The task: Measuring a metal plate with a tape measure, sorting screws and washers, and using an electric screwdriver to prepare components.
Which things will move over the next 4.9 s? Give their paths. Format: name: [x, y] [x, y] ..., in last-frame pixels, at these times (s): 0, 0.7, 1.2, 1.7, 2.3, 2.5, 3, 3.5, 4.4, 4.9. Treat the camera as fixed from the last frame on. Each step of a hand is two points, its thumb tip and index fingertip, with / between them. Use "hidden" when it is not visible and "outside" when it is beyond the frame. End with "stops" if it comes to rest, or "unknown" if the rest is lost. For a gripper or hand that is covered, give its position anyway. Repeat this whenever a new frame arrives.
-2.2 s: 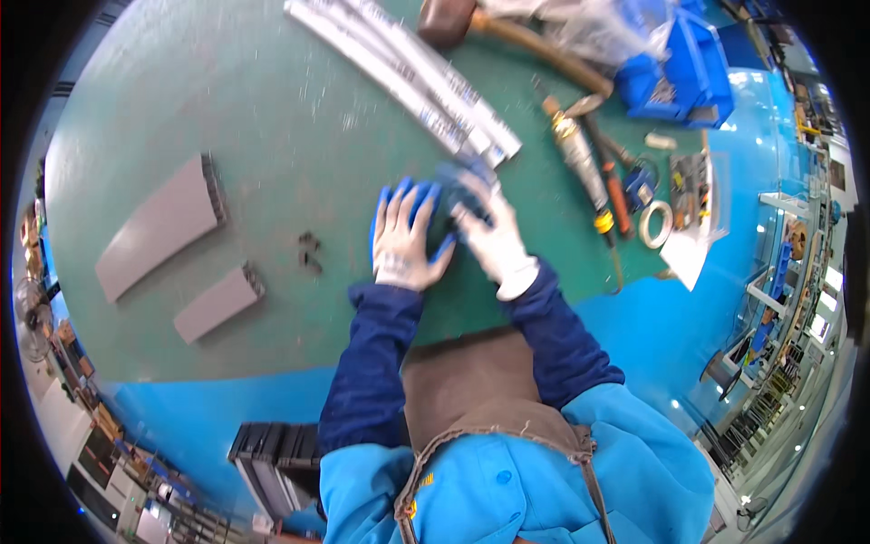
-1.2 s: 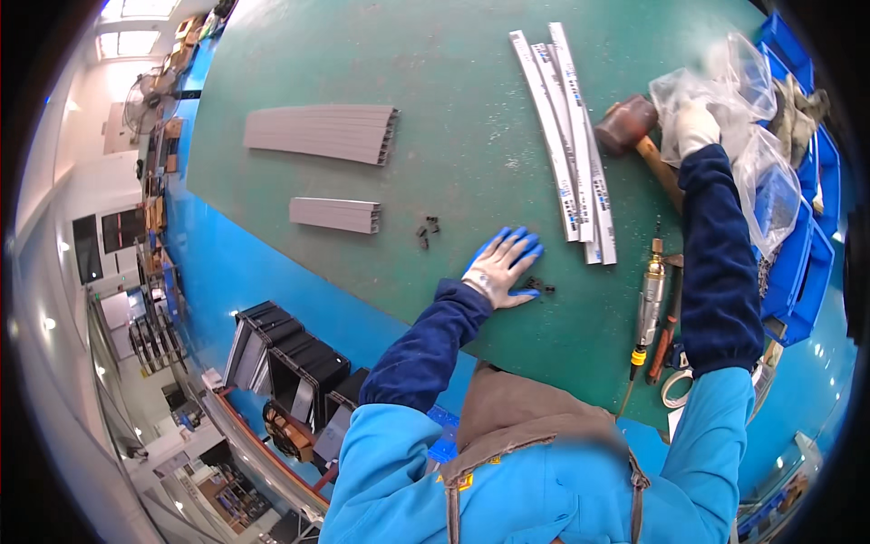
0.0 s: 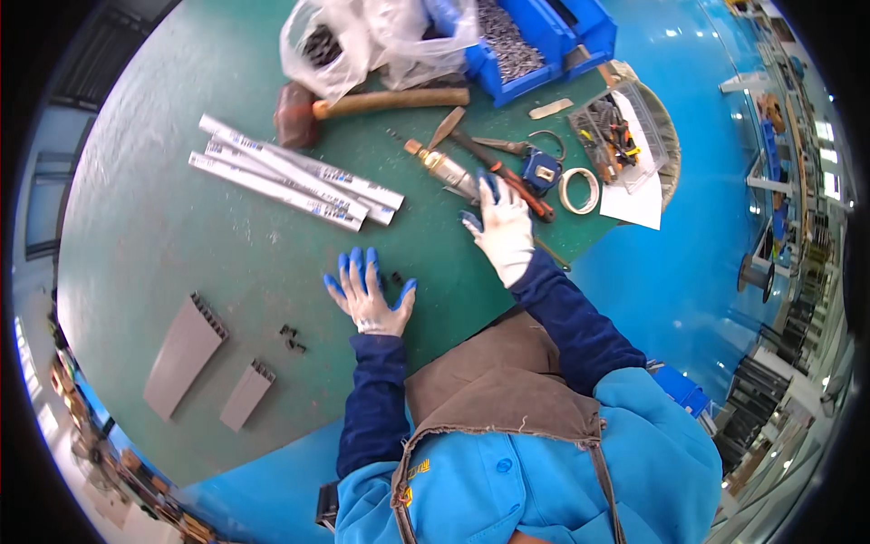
electric screwdriver: [459, 180] [580, 266] [584, 221] [609, 222] [606, 210] [591, 208] [588, 196] [588, 199] [585, 198] [597, 213]
blue tape measure: [541, 171] [533, 171] [511, 126] [519, 125] [528, 123] stops
flat metal strip: [551, 109] [551, 109] [551, 109] [555, 104] [544, 186] [518, 178] stops
hammer with orange and black handle: [495, 166] [495, 166] [495, 166] [495, 166] [495, 166] [485, 181] [474, 178] [488, 186] stops
handful of silver screws: hidden hidden hidden hidden hidden hidden hidden hidden [487, 31] [467, 253]
left hand: [411, 282]/[378, 252] [536, 199]/[532, 155] [522, 153]/[523, 118] [535, 120]/[532, 111] [530, 203]/[523, 209] [509, 219]/[501, 229] [507, 191]/[495, 203] [487, 45]/[460, 47] [486, 32]/[480, 20] [468, 251]/[459, 243]
right hand: [471, 215]/[476, 183] [568, 289]/[565, 258] [575, 252]/[573, 217] [596, 252]/[598, 218] [595, 244]/[595, 214] [582, 245]/[583, 216] [576, 231]/[579, 204] [576, 234]/[574, 206] [570, 231]/[572, 205] [591, 236]/[579, 215]

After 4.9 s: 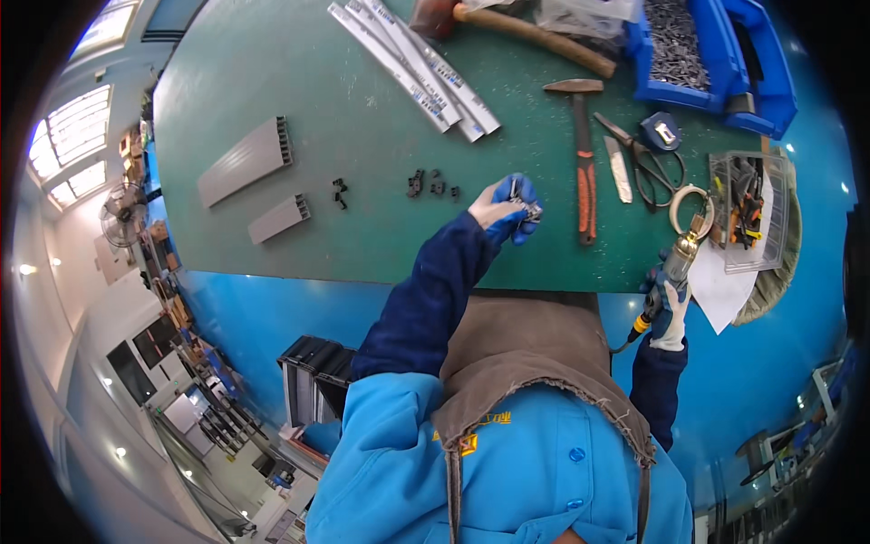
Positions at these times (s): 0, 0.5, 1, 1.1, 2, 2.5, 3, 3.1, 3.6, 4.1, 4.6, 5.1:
electric screwdriver: [676, 265] [545, 275] [553, 263] [557, 262] [506, 315] [472, 325] [429, 318] [419, 319] [414, 321] [412, 322] [419, 318] [416, 316]
handful of silver screws: [527, 208] [487, 202] stops
silver screw: hidden hidden hidden hidden hidden [436, 251] [391, 252] [385, 258] [379, 258] [403, 252] [388, 254] [376, 261]
left hand: [532, 208]/[528, 196] [479, 225]/[481, 190] [453, 186]/[448, 165] [440, 187]/[432, 169] [468, 238]/[469, 230] [428, 248]/[442, 248] [384, 253]/[393, 250] [379, 257]/[387, 253] [373, 256]/[380, 257] [376, 259]/[383, 250] [364, 257]/[368, 238] [360, 263]/[363, 245]
right hand: [657, 283]/[662, 256] [532, 294]/[548, 268] [537, 276]/[547, 253] [542, 276]/[550, 251] [484, 331]/[506, 302] [451, 340]/[478, 306] [411, 336]/[432, 303] [401, 337]/[423, 304] [396, 338]/[418, 308] [391, 341]/[413, 311] [404, 339]/[424, 307] [403, 338]/[422, 306]

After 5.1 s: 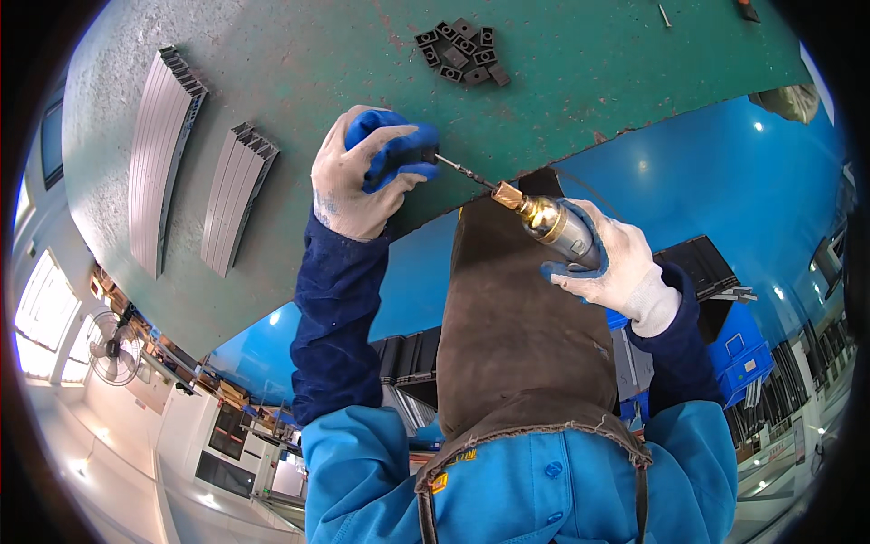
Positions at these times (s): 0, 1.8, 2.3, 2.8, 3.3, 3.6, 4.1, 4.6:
electric screwdriver: [563, 230] [558, 223] [634, 203] [695, 182] [656, 190] [636, 202] [618, 210] [616, 205]
black plastic block: [428, 154] hidden [347, 101] stops
silver screw: hidden hidden hidden hidden [603, 65] [555, 78] [527, 87] [528, 105]
left hand: [418, 181]/[411, 136] [395, 168]/[409, 127] [542, 60]/outside [635, 17]/[659, 7] [570, 78]/[605, 50] [518, 94]/[557, 73] [496, 99]/[527, 74] [506, 125]/[522, 88]
right hand: [559, 280]/[562, 206] [561, 248]/[569, 186] [618, 243]/[635, 182] [670, 211]/[692, 154] [633, 232]/[659, 159] [612, 241]/[638, 170] [597, 248]/[623, 178] [598, 244]/[623, 174]

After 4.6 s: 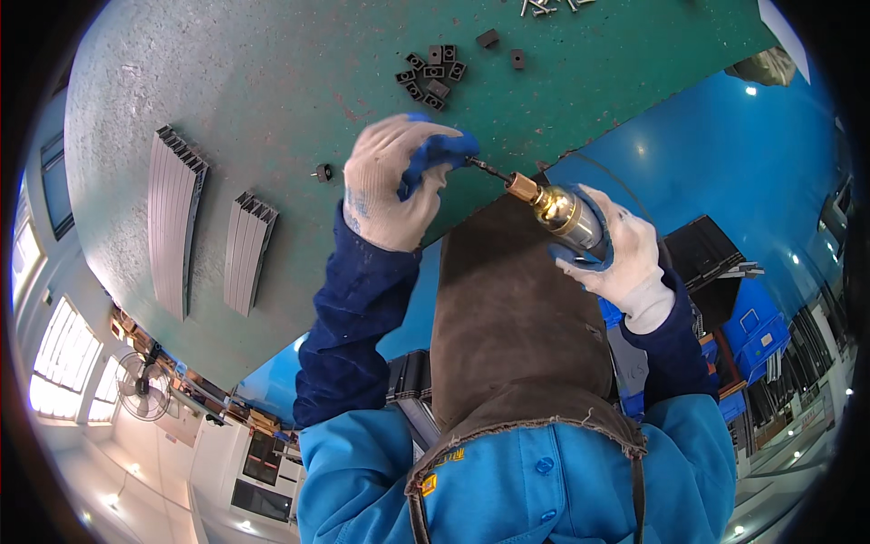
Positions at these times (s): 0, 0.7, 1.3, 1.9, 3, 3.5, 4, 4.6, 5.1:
electric screwdriver: [572, 222] [575, 224] [566, 231] [551, 236] [537, 230] [531, 232] [585, 217] [606, 200] [602, 207]
silver screw: [465, 158] [479, 133] [461, 156] hidden [433, 188] hidden hidden hidden hidden
black plastic block: hidden [409, 94] [434, 140] hidden hidden hidden hidden hidden hidden
left hand: [450, 178]/[456, 145] [419, 111]/[403, 81] [429, 158]/[419, 105] [436, 194]/[457, 145] [410, 197]/[423, 171] [395, 202]/[410, 166] [501, 29]/outside [498, 18]/outside [466, 128]/[489, 93]
right hand: [560, 259]/[575, 192] [555, 263]/[572, 193] [559, 273]/[570, 202] [556, 272]/[561, 210] [552, 259]/[547, 204] [548, 259]/[547, 199] [584, 254]/[595, 189] [597, 243]/[614, 175] [585, 251]/[605, 178]

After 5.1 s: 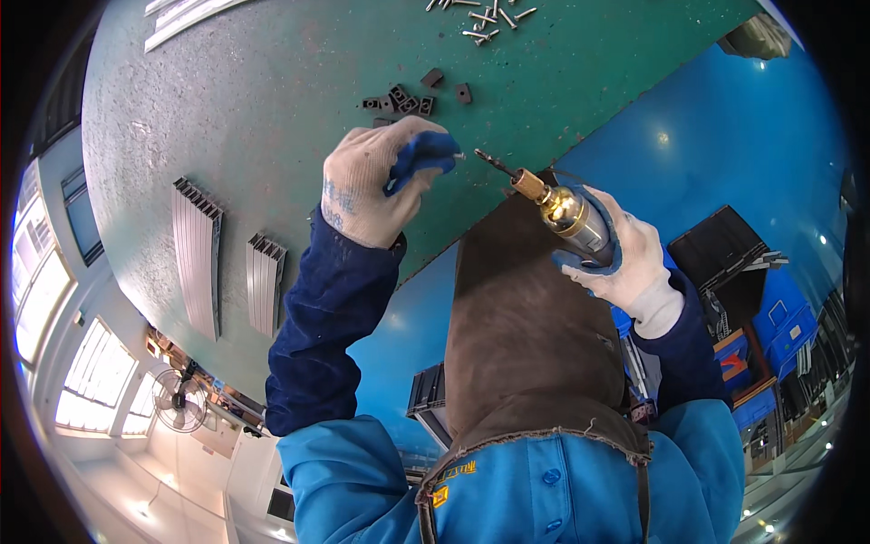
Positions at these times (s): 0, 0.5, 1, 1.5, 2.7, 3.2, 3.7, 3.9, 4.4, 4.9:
electric screwdriver: [578, 223] [553, 237] [541, 249] [542, 238] [537, 258] [526, 255] [565, 238] [569, 238] [568, 217] [552, 231]
silver screw: [457, 155] [436, 190] [443, 167] [434, 176] hidden hidden hidden hidden hidden hidden
black plastic block: hidden hidden hidden [407, 178] [426, 224] [426, 221] hidden hidden hidden hidden
silver screw: hidden hidden hidden hidden hidden hidden hidden hidden [438, 139] [431, 184]
left hand: [421, 169]/[433, 135] [410, 201]/[423, 175] [405, 187]/[391, 159] [418, 194]/[392, 165] [410, 240]/[423, 210] [407, 238]/[419, 207] [366, 164]/[375, 122] [395, 10]/outside [405, 152]/[413, 116] [400, 189]/[412, 167]
right hand: [563, 269]/[579, 192] [556, 275]/[559, 207] [532, 295]/[535, 227] [539, 281]/[546, 215] [550, 286]/[544, 230] [536, 281]/[532, 225] [565, 275]/[569, 210] [565, 275]/[573, 207] [556, 261]/[567, 184] [553, 270]/[554, 199]

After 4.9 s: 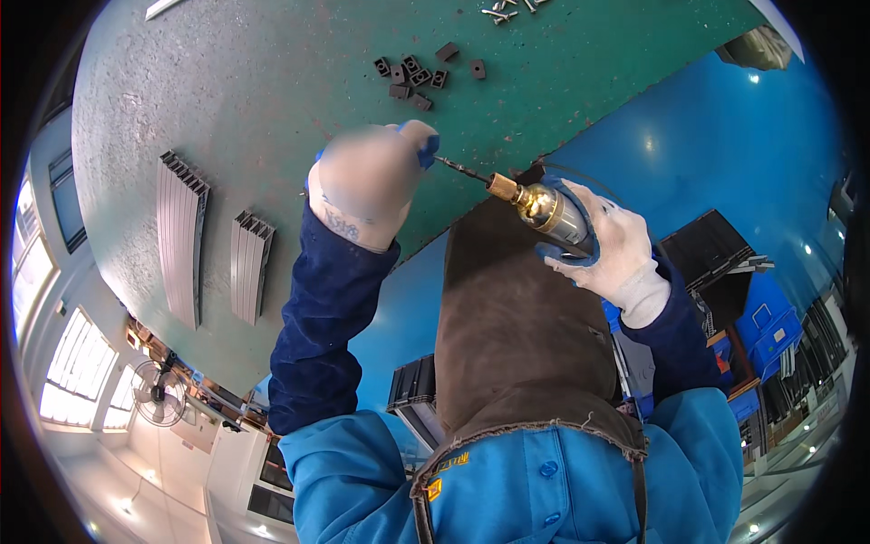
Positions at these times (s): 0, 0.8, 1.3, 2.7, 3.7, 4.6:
electric screwdriver: [556, 216] [551, 238] [562, 214] [542, 231] [565, 216] [578, 192]
silver screw: [440, 159] [441, 190] [468, 126] [436, 189] hidden hidden
left hand: [406, 164]/[423, 140] [416, 196]/[434, 172] [404, 153]/[376, 128] [404, 200]/[422, 172] [369, 179]/[375, 133] [455, 87]/[463, 83]
right hand: [555, 256]/[560, 184] [563, 270]/[561, 204] [548, 261]/[562, 194] [554, 261]/[549, 200] [566, 245]/[574, 182] [559, 237]/[579, 161]

